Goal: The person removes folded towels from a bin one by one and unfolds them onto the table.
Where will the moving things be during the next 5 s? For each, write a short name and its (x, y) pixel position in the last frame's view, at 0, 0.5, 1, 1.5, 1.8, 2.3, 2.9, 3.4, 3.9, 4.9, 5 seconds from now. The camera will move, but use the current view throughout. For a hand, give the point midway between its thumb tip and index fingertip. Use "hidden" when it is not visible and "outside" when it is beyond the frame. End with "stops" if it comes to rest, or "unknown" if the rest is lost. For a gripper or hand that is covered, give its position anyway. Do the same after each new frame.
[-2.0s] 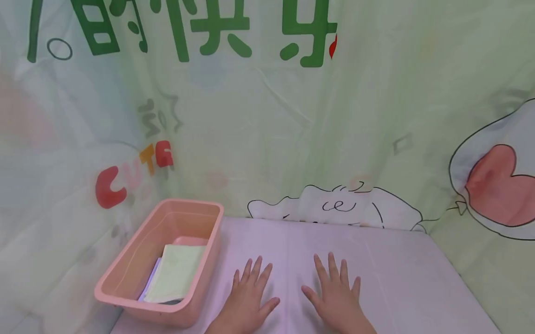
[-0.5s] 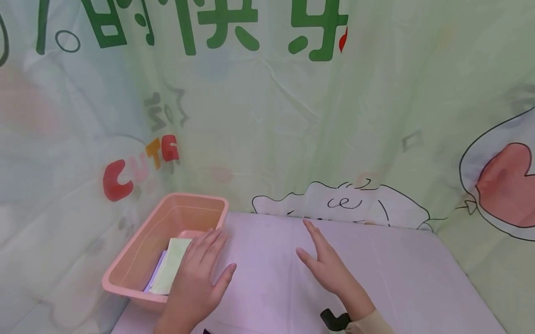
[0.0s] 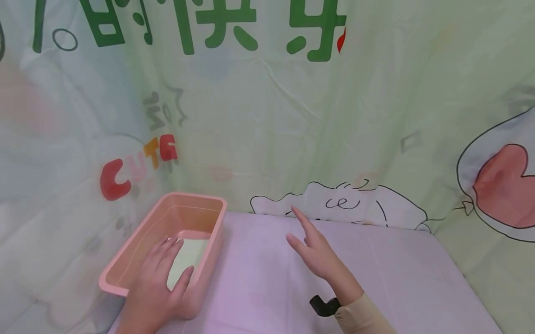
pink plastic bin: (168, 254) (168, 254) (168, 254) (170, 255) (169, 255) (176, 251) (188, 253) (204, 257) (216, 260) (221, 260) (221, 261)
left hand: (200, 253) (180, 267) (166, 284) (155, 294) (149, 296) (161, 294) (170, 295) (187, 299) (197, 305) (202, 312) (202, 311)
right hand: (301, 219) (296, 206) (296, 205) (293, 201) (286, 198) (281, 197) (272, 189) (263, 183) (253, 181) (224, 215) (225, 218)

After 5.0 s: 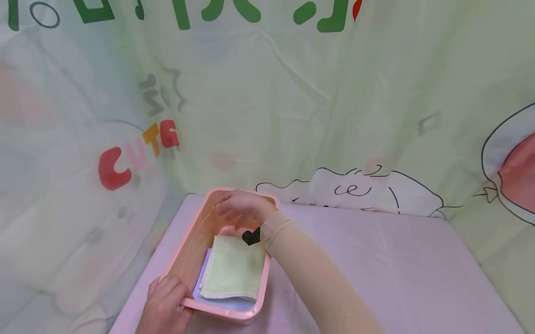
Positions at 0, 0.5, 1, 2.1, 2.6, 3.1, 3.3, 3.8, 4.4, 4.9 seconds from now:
light green towel: (233, 267) (233, 267) (233, 267) (234, 266) (234, 267) (234, 266) (234, 265) (234, 263) (231, 253) (232, 247)
right hand: (229, 208) (239, 222) (244, 230) (245, 239) (247, 243) (247, 242) (243, 241) (239, 238) (231, 232) (230, 227)

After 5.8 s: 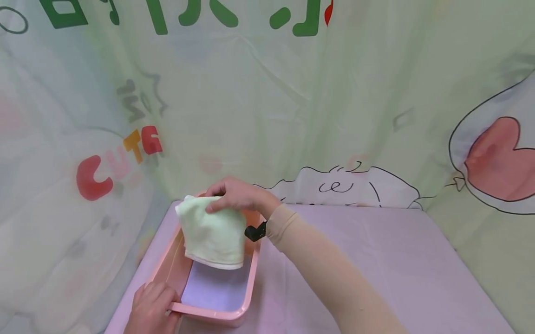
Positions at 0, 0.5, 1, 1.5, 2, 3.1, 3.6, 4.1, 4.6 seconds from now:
pink plastic bin: (211, 257) (202, 252) (186, 248) (176, 247) (163, 250) (158, 253) stops
light green towel: (213, 232) (216, 218) (232, 218) (252, 231) (269, 248) (257, 281) (258, 274) (257, 269) (258, 269)
left hand: (192, 306) (185, 301) (173, 295) (163, 294) (150, 294) (143, 299) (163, 291) (190, 291) (246, 303)
right hand: (218, 211) (225, 195) (241, 193) (263, 205) (278, 223) (267, 255) (269, 249) (268, 243) (265, 229)

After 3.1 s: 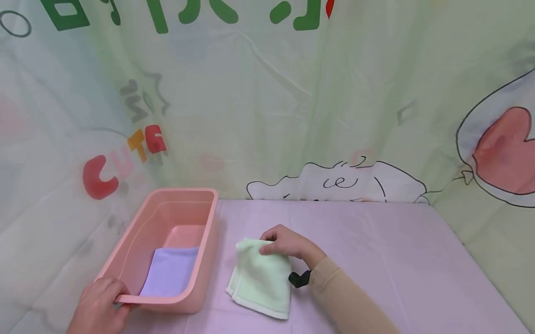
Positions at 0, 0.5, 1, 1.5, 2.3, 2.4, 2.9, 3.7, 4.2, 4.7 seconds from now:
light green towel: (262, 277) (263, 270) (262, 266) (263, 266) (263, 268) (263, 268) (266, 267) (268, 268) (270, 269) (275, 269)
left hand: (150, 295) (169, 288) (195, 288) (251, 299) (262, 287) (262, 288) (263, 288) (265, 293) (264, 294) unknown
right hand: (272, 252) (273, 245) (273, 240) (269, 227) (259, 240) (260, 241) (268, 240) (283, 240) (297, 239) (314, 241)

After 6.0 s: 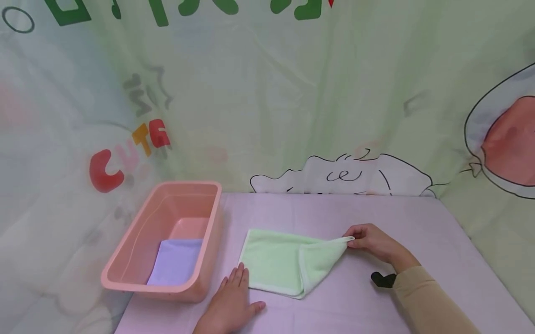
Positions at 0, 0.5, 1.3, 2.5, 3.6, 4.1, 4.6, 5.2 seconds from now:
left hand: (268, 284) (270, 284) (290, 300) (277, 273) (268, 245) (270, 237) (273, 232) (266, 243)
right hand: (356, 243) (356, 232) (324, 234) (328, 249) (327, 264) (323, 274) (322, 279) (303, 251)

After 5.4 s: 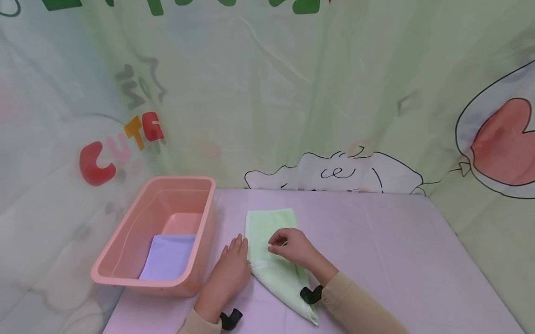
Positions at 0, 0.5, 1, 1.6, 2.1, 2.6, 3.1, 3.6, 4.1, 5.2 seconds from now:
light green towel: (277, 261) (277, 261) (277, 261) (277, 262) (277, 262) (279, 268) (287, 267) (294, 266) (299, 267) (306, 269)
left hand: (259, 250) (262, 273) (259, 278) (267, 277) (268, 276) (263, 290) (278, 291) unknown
right hand: (282, 247) (264, 258) (268, 263) (278, 248) (287, 241) (305, 236) (325, 238) (346, 244) (359, 252) (381, 275)

